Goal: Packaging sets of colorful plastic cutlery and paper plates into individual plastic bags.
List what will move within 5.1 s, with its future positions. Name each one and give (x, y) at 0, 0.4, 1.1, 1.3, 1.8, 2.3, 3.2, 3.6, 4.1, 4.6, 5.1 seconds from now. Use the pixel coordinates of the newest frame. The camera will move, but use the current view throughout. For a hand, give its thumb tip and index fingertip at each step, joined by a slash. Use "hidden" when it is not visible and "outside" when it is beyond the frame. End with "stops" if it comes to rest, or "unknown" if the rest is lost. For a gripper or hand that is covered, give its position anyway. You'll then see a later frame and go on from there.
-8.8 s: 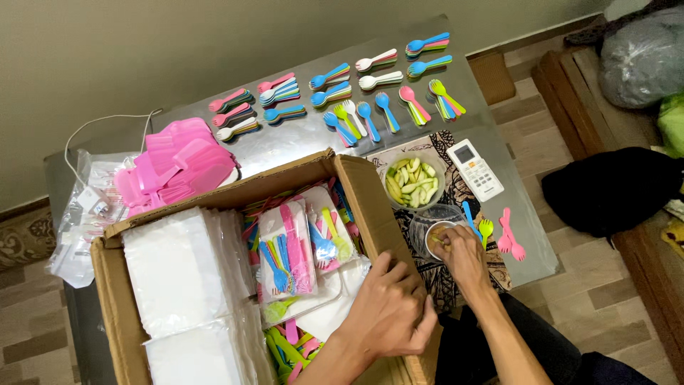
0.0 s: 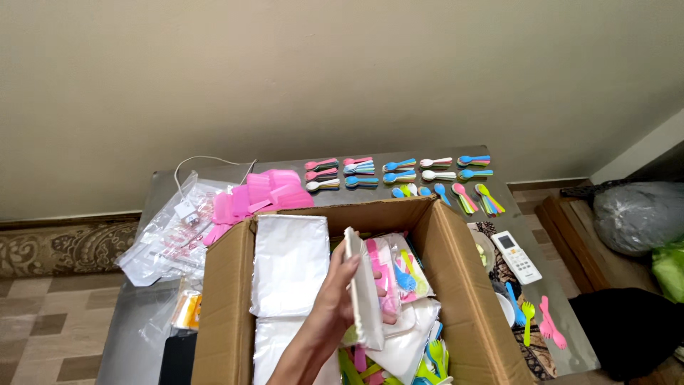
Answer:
stack of white paper plates: (363, 289) (369, 290) (377, 295) (381, 295) (381, 292) (386, 292) stops
left hand: (358, 259)/(362, 240) (372, 269)/(357, 239) (375, 267)/(365, 242) (374, 266)/(363, 242) stops

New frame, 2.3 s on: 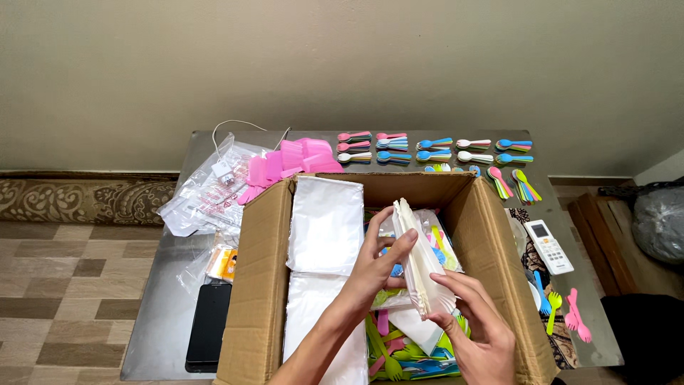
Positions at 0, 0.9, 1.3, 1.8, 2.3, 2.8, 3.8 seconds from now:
right hand: (431, 312)/(433, 277) (424, 313)/(433, 279) (447, 300)/(442, 279) (423, 312)/(434, 281) stops

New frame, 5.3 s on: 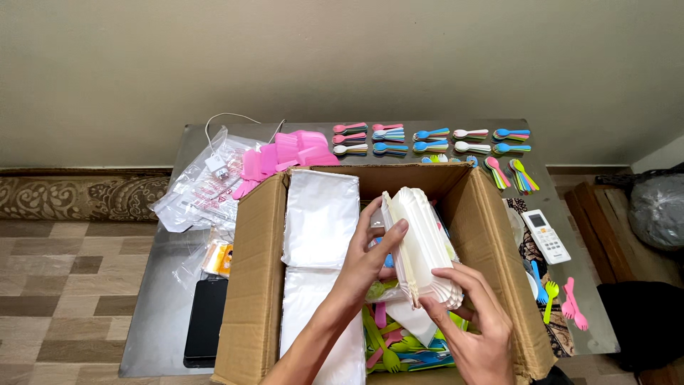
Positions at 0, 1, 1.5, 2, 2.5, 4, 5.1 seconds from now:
stack of white paper plates: (421, 246) (416, 246) (414, 246) (413, 248) (401, 253) (428, 315) (428, 315)
left hand: (401, 225)/(387, 199) (400, 224)/(385, 198) (400, 223)/(384, 198) (402, 226)/(386, 199) (406, 229)/(387, 199) (327, 214)/(316, 192) (228, 295)/(199, 303)
right hand: (425, 301)/(434, 276) (444, 291)/(435, 272) (439, 293)/(433, 270) (419, 305)/(427, 276) (421, 305)/(426, 272) (377, 237)/(378, 229) (368, 213)/(368, 213)

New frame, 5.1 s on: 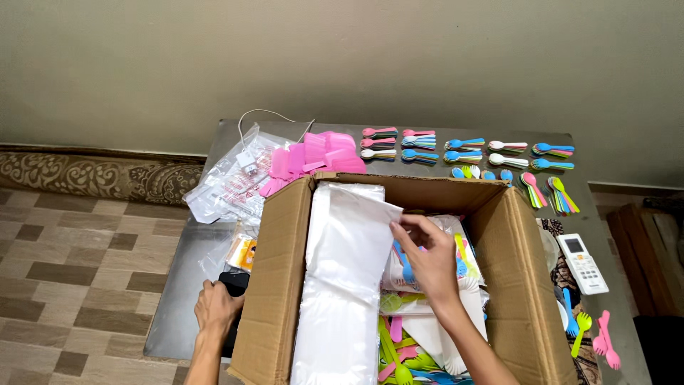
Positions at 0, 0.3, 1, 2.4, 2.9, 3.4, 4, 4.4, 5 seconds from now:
clear plastic bag with white backing: (355, 241) (380, 257) (409, 276) (408, 279) (402, 280) (410, 276) (412, 276) (411, 277) (405, 279)
left hand: (250, 288)/(222, 293) (251, 288)/(224, 298) (252, 287)/(224, 298) (230, 294)/(217, 288) (248, 286)/(217, 282) (251, 291)/(231, 289) (252, 289)/(229, 284) (253, 289)/(226, 292) (250, 306)/(216, 282)
right hand: (394, 226)/(394, 226) (420, 248)/(422, 241) (450, 270)/(453, 264) (448, 271)/(451, 268) stops

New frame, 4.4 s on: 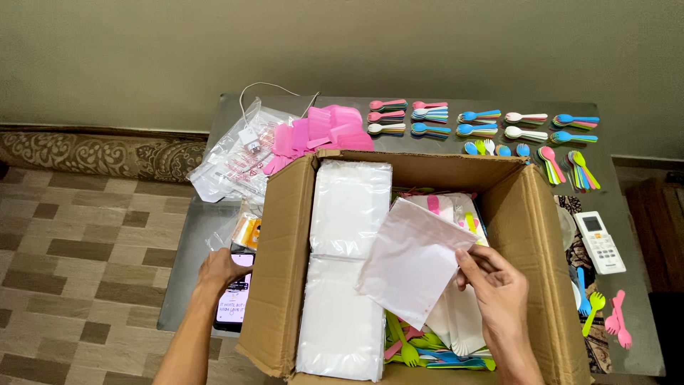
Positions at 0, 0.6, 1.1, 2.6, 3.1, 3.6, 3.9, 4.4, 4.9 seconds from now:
clear plastic bag with white backing: (415, 263) (411, 264) (412, 284) (435, 350) (449, 335) (409, 324) (407, 310) (419, 304) (423, 301)
left hand: (258, 267)/(231, 270) (255, 284)/(221, 261) (349, 262)/(337, 230) (428, 309)/(441, 311) (431, 348)/(433, 294) (382, 324)/(382, 279) (377, 307)/(375, 271) (379, 290)/(384, 279) (380, 291)/(385, 277)
right hand: (458, 254)/(460, 253) (455, 254)/(457, 252) (462, 259)/(462, 245) (451, 290)/(448, 284) (500, 263)/(488, 257) (500, 266)/(485, 258) (498, 256)/(480, 250) (482, 299)/(507, 276) (490, 305)/(502, 291)

